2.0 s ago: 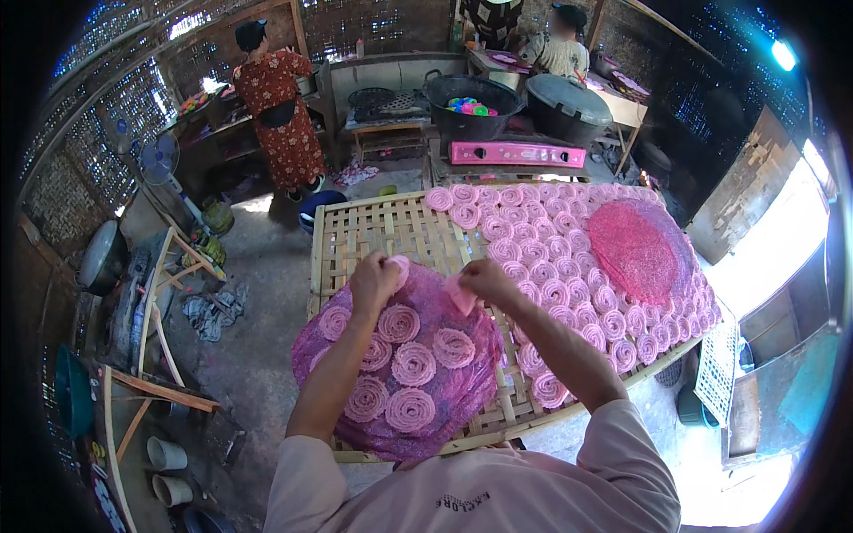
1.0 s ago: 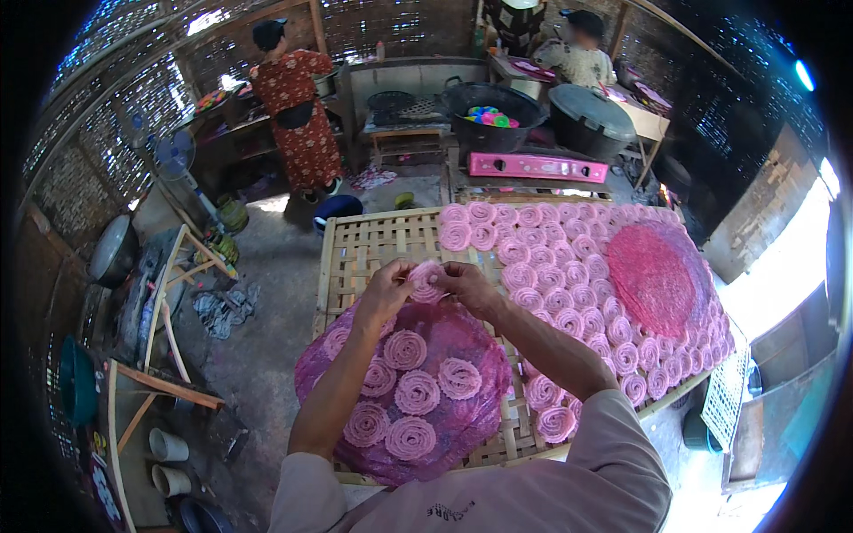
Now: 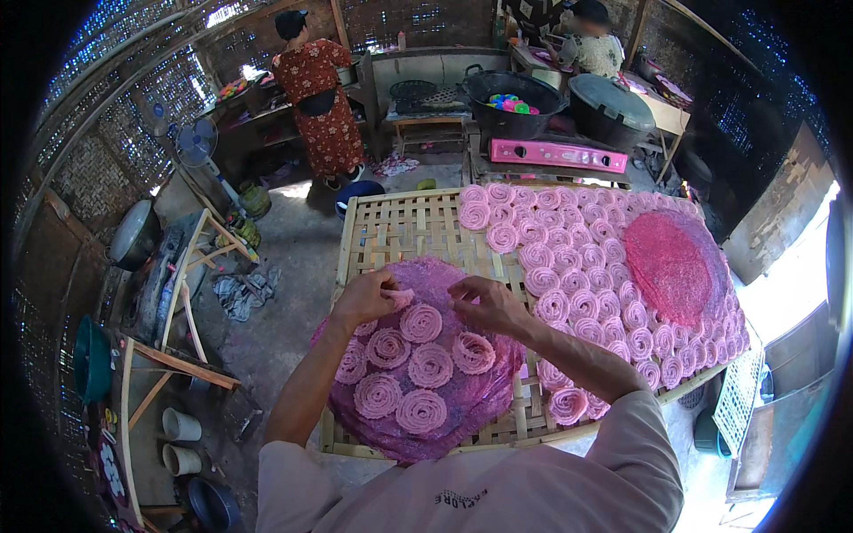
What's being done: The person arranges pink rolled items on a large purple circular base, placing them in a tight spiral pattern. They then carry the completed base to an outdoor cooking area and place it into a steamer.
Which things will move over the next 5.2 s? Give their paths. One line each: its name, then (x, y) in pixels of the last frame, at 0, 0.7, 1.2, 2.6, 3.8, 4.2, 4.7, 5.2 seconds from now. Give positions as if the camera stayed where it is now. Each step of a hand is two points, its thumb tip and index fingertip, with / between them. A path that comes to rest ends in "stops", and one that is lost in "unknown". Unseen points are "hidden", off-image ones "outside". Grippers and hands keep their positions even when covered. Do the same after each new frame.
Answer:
pink spiral roll: (397, 298) (463, 238) (470, 237) stops
pink spiral roll: (421, 322) (421, 321) (435, 311) (505, 259) stops
pink spiral roll: (472, 352) (472, 352) (472, 352) (465, 357) hidden hidden hidden (512, 283)
pink spiral roll: (429, 365) (429, 365) (429, 365) (432, 367) (473, 261) stops
pink spiral roll: (388, 348) (388, 348) (388, 348) (388, 348) (392, 348) (393, 357) (468, 299) (447, 198)
left hand: (392, 301)/(391, 288) (412, 329)/(413, 306) (441, 319)/(437, 289) (424, 361)/(429, 340) (382, 351)/(388, 327) (391, 360)/(394, 332) (374, 335)/(361, 307) (362, 323)/(353, 306)
right hand: (454, 304)/(454, 292) (466, 235)/(469, 229) (466, 288)/(470, 293) (466, 361)/(473, 350) (477, 259)/(477, 248) (471, 294)/(473, 283) (475, 289)/(467, 287) (443, 192)/(442, 188)

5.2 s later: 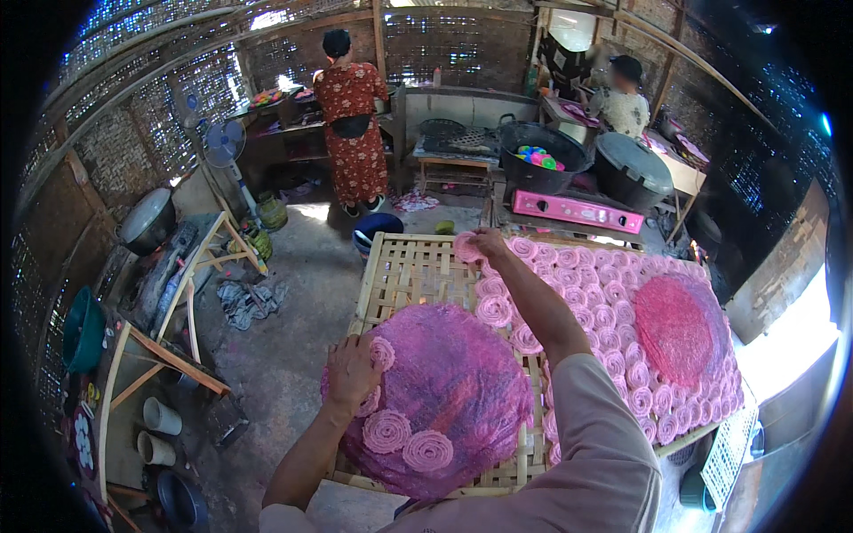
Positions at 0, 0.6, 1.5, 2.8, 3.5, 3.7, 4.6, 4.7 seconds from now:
pink spiral roll: (378, 353) (378, 359) (464, 262) stops
pink spiral roll: (365, 397) (365, 397) (362, 398) (463, 290) stops
pink spiral roll: (386, 432) (386, 432) (386, 432) (385, 438) (525, 367) stops
pink spiral roll: (428, 450) (428, 450) (428, 450) (428, 450) (432, 458) (434, 456) (522, 478) (509, 489)
left hand: (375, 359)/(368, 341) (378, 351)/(374, 344) (358, 399)/(356, 381) (386, 442)/(381, 420) (422, 464)/(434, 442) (425, 456)/(441, 430) (396, 487)/(397, 497) (410, 487)/(413, 497)
right hand: (466, 240)/(465, 236) (412, 348)/(413, 359) (468, 258)/(473, 244) (453, 314)/(454, 307) (533, 364)/(534, 356) (535, 361)/(545, 343) (542, 469)/(538, 456) (529, 479)/(524, 466)

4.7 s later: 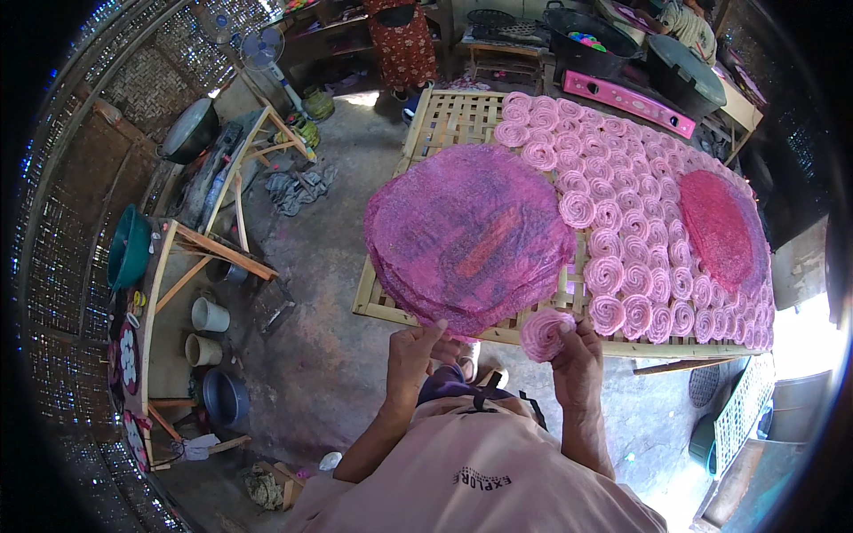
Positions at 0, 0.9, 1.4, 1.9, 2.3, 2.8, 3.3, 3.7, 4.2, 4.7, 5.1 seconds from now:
pink spiral roll: (546, 334) (577, 243) stops
round purple mesh mat: (468, 239) (468, 239) (453, 249) (488, 213) (700, 189) (723, 226) stops
pink spiral roll: hidden hidden hidden hidden (508, 201) (510, 209) (578, 269) stops
pink spiral roll: hidden hidden hidden hidden (509, 237) (509, 237) (512, 241) (516, 244) (533, 285) (547, 305) (572, 311)
pink spiral roll: hidden hidden hidden hidden (470, 240) (470, 240) hidden hidden hidden (498, 253) (488, 244)
left hand: (444, 324)/(446, 341) (356, 284)/(350, 293) (362, 260)/(359, 260) (360, 256)/(359, 252) (450, 238)/(450, 215) (514, 208)/(505, 194) (505, 241)/(517, 219) (511, 246)/(516, 228) (515, 288)/(536, 269) (503, 264)/(506, 249) (506, 248)/(505, 230)
right hand: (568, 326)/(563, 312) (582, 235)/(592, 226) (538, 254)/(551, 254) (583, 196)/(584, 194) (743, 238)/(740, 238) (684, 257)/(690, 246) (579, 271)/(582, 265) (577, 267)/(590, 253) (545, 290)/(544, 291) (561, 314)/(566, 304) (584, 305)/(602, 300)

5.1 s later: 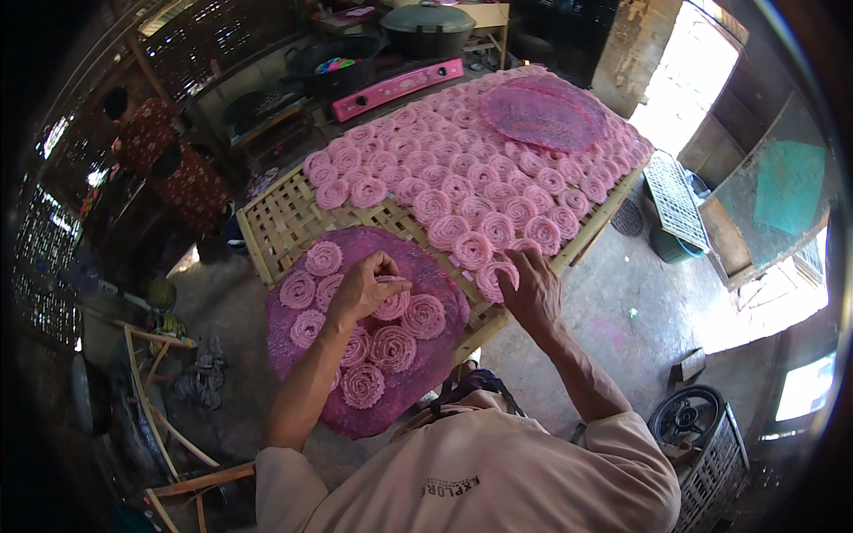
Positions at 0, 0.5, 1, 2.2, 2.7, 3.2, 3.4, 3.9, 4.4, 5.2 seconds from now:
pink spiral roll: (391, 296) (411, 232) hidden (389, 217) (389, 217) (389, 217) (389, 217) (389, 217) hidden hidden
pink spiral roll: (331, 292) (336, 292) (342, 292) (291, 178) stops
pink spiral roll: (324, 259) (324, 259) (324, 259) (319, 256) (298, 204) (298, 193) stops
pink spiral roll: (297, 289) (297, 289) (297, 289) (297, 289) (298, 289) (303, 277) (329, 250) (306, 218) stops
pink spiral roll: (308, 328) (308, 328) (308, 328) (308, 328) (308, 328) (308, 328) (308, 328) (317, 332) (337, 249) (341, 211)
pink spiral roll: (424, 316) (424, 316) (424, 316) (424, 316) (424, 316) (424, 316) (424, 316) (424, 316) (424, 316) (350, 261)
left hand: (407, 286)/(393, 274) (386, 290)/(366, 263) (342, 299)/(325, 276) (320, 251)/(301, 246) (304, 295)/(284, 287) (307, 273)/(285, 266) (344, 260)/(318, 245) (314, 344)/(302, 332) (363, 279)/(336, 255) (372, 277)/(352, 255)
right hand: (503, 268)/(511, 252) (416, 227)/(411, 229) (365, 229)/(362, 215) (298, 190)/(303, 188) (299, 199)/(296, 196) (306, 240)/(321, 253) (306, 239)/(311, 251) (293, 205)/(289, 201) (327, 232)/(329, 246) (338, 247)/(344, 264)

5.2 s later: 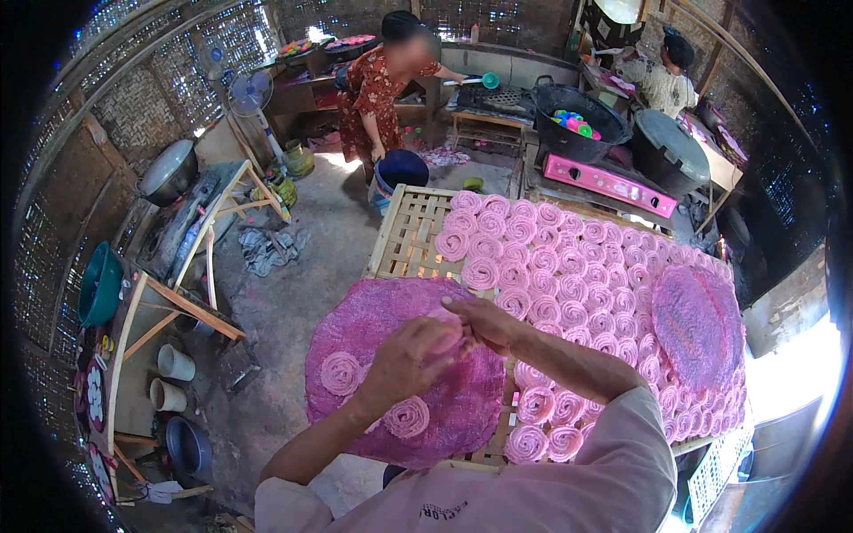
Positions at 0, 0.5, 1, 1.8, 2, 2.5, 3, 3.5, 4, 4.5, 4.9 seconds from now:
pink spiral roll: (444, 333) (447, 265) stops
pink spiral roll: hidden (386, 389) (414, 303) (441, 199) stops
pink spiral roll: (341, 373) (341, 373) (390, 333) (401, 325) (387, 319) (417, 212) (410, 196) stops
pink spiral roll: (407, 416) (407, 416) (407, 416) (407, 416) (407, 416) (407, 416) (407, 416) (409, 346) (434, 219) stops
pink spiral roll: (362, 414) (362, 414) (362, 414) (362, 414) (362, 414) (362, 414) (360, 425) (331, 386) (348, 394) (404, 243) (402, 217)
left hand: (447, 359)/(449, 330) (382, 391)/(387, 369) (401, 319)/(395, 292) (396, 322)/(392, 305) (387, 313)/(380, 296) (376, 375)/(366, 345) (365, 429)/(360, 408) (337, 386)/(319, 366) (358, 391)/(337, 375) (384, 370)/(359, 342) (348, 393)/(323, 371)
right hand: (448, 306)/(440, 321) (453, 256)/(455, 243) (414, 288)/(412, 299) (442, 198)/(442, 194) (442, 198)/(446, 182) (417, 205)/(417, 197) (400, 289)/(392, 273) (409, 343)/(405, 328) (439, 208)/(439, 195) (406, 240)/(400, 240) (410, 215)/(415, 201)

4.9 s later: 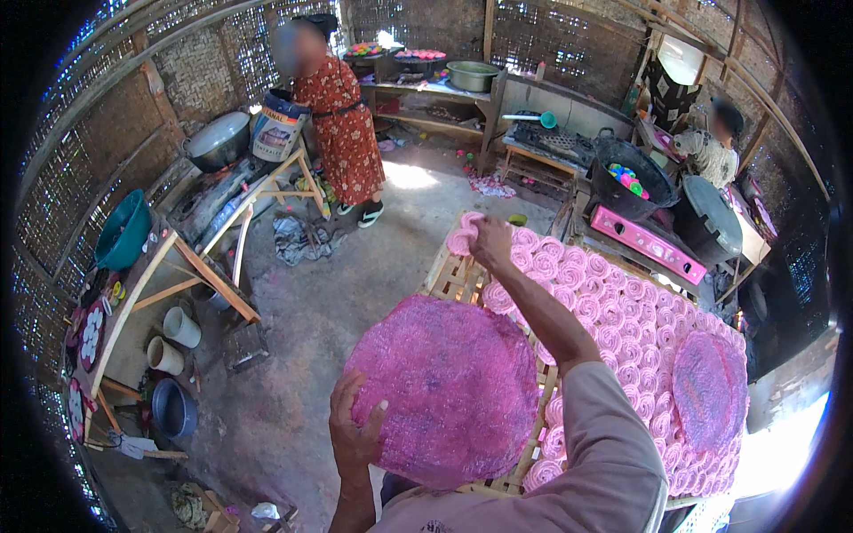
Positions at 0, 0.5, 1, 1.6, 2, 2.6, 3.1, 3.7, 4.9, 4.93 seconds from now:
round purple mesh mat: (441, 390) (442, 392) (676, 298) (715, 390) stops
pink spiral roll: hidden hidden (460, 325) (456, 324) (454, 296) (459, 265) (452, 262) stops
pink spiral roll: hidden hidden (494, 355) (494, 355) (490, 359) (507, 314) (495, 285) (492, 264) (481, 271) (481, 271)
pink spiral roll: hidden hidden (498, 395) (498, 395) (498, 395) (492, 350) (461, 315) (425, 298) (499, 301) (499, 301)
left hand: (385, 405)/(362, 378) (376, 384)/(358, 353) (370, 366)/(353, 334) (448, 323)/(452, 304) (451, 298)/(454, 285) (458, 264)/(458, 242) (477, 308)/(481, 302) (429, 284)/(433, 277) (365, 347)/(383, 357) (363, 348)/(382, 359)
right hand: (467, 241)/(474, 228) (472, 317)/(476, 309) (711, 368)/(710, 360) (593, 387)/(605, 364) (494, 357)/(497, 344) (512, 301)/(518, 296) (510, 275)/(514, 271) (506, 265)/(510, 262) (501, 431)/(514, 419) (497, 439)/(509, 427)

